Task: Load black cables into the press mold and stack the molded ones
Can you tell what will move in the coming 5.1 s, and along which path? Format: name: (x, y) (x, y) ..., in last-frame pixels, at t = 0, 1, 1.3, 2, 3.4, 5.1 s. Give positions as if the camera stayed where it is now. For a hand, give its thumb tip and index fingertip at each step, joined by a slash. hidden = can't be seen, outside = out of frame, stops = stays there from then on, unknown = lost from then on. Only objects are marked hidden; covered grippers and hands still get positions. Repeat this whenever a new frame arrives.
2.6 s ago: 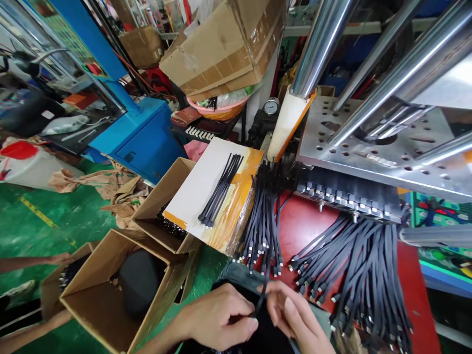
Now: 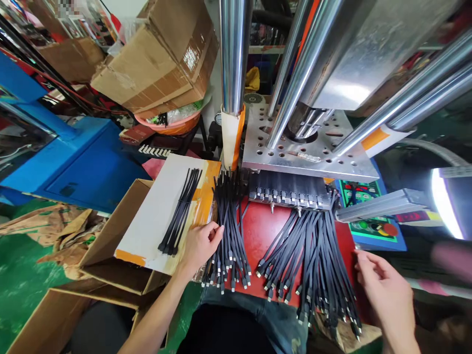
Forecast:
bunch of molded black cables: (288, 188) (285, 182) (284, 180) (314, 314) (172, 217) (196, 195)
left hand: (221, 227)/(218, 237) (219, 225)/(215, 236) (217, 225)/(218, 230) outside (167, 248)/(173, 236) (280, 288)/(288, 317)

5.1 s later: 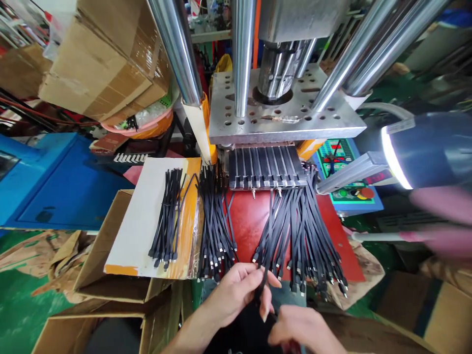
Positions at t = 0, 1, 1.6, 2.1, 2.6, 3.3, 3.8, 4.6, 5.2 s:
pair of flat black cables: (263, 290) (262, 248) (251, 234) (236, 163) (230, 162) (228, 160) (237, 170) (237, 162) (237, 162)
left hand: (264, 269)/(277, 293) (270, 236)/(270, 244) (255, 212)/(256, 220) (231, 155)/(234, 150) (235, 196)/(241, 182) (248, 188)/(242, 166) (241, 149)/(239, 148) (212, 217)/(211, 224) (274, 252)/(261, 266)
right hand: (277, 349)/(268, 334) (260, 259)/(258, 271) (243, 259)/(253, 276) (236, 170)/(252, 179) (233, 158)/(243, 165) (254, 170)/(244, 162) (246, 143)/(241, 141) (287, 229)/(288, 239) (268, 275)/(270, 292)

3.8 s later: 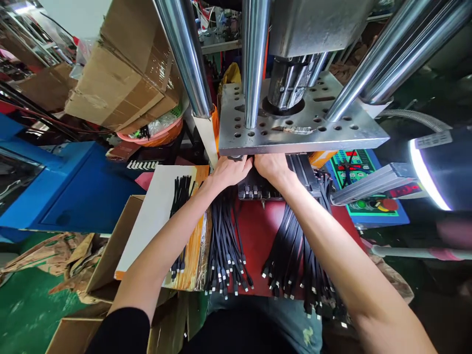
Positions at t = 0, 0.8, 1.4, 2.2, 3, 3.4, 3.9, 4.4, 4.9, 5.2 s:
pair of flat black cables: hidden hidden (278, 271) (286, 265) (284, 261) (275, 216) (266, 168) (263, 169) (262, 166) (265, 166)
left hand: (250, 158)/(247, 157) (220, 227)/(219, 234) (287, 271)/(273, 283) (295, 272)/(293, 268) (312, 261)/(298, 268) (258, 173)/(257, 181) (255, 198)/(267, 191) (268, 207)/(268, 186) (274, 204)/(267, 177) (268, 183)/(266, 164)
right hand: (255, 151)/(249, 149) (299, 242)/(301, 253) (280, 295)/(282, 315) (279, 276)/(280, 303) (270, 271)/(270, 289) (270, 248)/(293, 268) (258, 164)/(269, 173) (259, 164)/(259, 163) (279, 179)/(267, 175) (272, 167)/(267, 163)

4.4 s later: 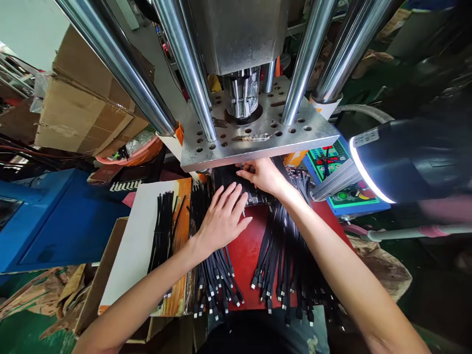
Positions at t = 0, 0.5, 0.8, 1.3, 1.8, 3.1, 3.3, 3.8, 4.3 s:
pair of flat black cables: hidden hidden hidden hidden hidden (267, 317) (277, 302) (263, 285) (261, 285)
left hand: (249, 216)/(247, 194) (255, 211)/(246, 184) (246, 191)/(243, 172) (240, 177)/(239, 169) (229, 183)/(235, 182) (268, 331)/outside (277, 347)/outside (269, 280)/(272, 292) (273, 285)/(267, 298)
right hand: (236, 173)/(236, 172) (257, 185)/(247, 182) (249, 174)/(245, 170) (248, 164)/(242, 163) (251, 182)/(240, 172) outside/(266, 342) (274, 303)/(260, 302) (257, 302)/(258, 327) (255, 294)/(261, 317)

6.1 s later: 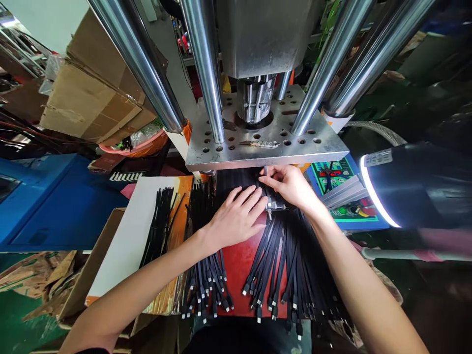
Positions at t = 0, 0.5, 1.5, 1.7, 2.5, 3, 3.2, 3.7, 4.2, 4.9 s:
pair of flat black cables: hidden hidden hidden hidden (239, 288) (243, 298) (256, 313) (270, 307) (267, 297) (266, 294)
left hand: (262, 224)/(265, 200) (271, 223)/(268, 196) (198, 292)/(210, 292) (178, 319)/(187, 316) (237, 318)/(244, 341) (240, 317)/(247, 338) (258, 320)/(262, 332) (272, 344)/outside (267, 285)/(270, 296) (283, 313)/(277, 312)
right hand: (256, 177)/(261, 180) (277, 195)/(264, 188) outside (195, 322)/(194, 351) (256, 321)/(240, 326) (285, 323)/(270, 334) outside (270, 323)/(255, 306) (261, 308)/(252, 329) (255, 309)/(247, 327)

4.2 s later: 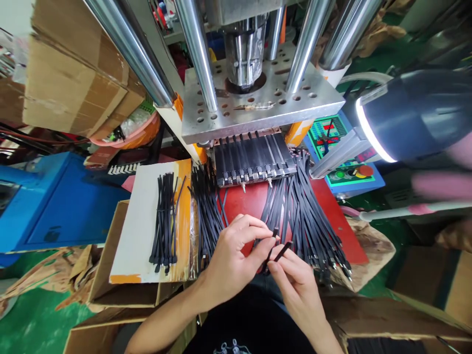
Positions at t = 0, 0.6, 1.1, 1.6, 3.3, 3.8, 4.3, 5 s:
pair of flat black cables: (273, 251) (273, 247) (269, 242) (293, 178) (280, 158) (275, 157) stops
left hand: (272, 235)/(275, 245) (287, 249)/(282, 255) (294, 233)/(277, 239) (263, 150)/(259, 155) (271, 145)/(268, 138) (250, 317)/(263, 302) (231, 275)/(236, 279) (224, 273)/(226, 283)
right hand: (268, 258)/(262, 277) (263, 259)/(257, 275) (266, 248)/(271, 268) unknown

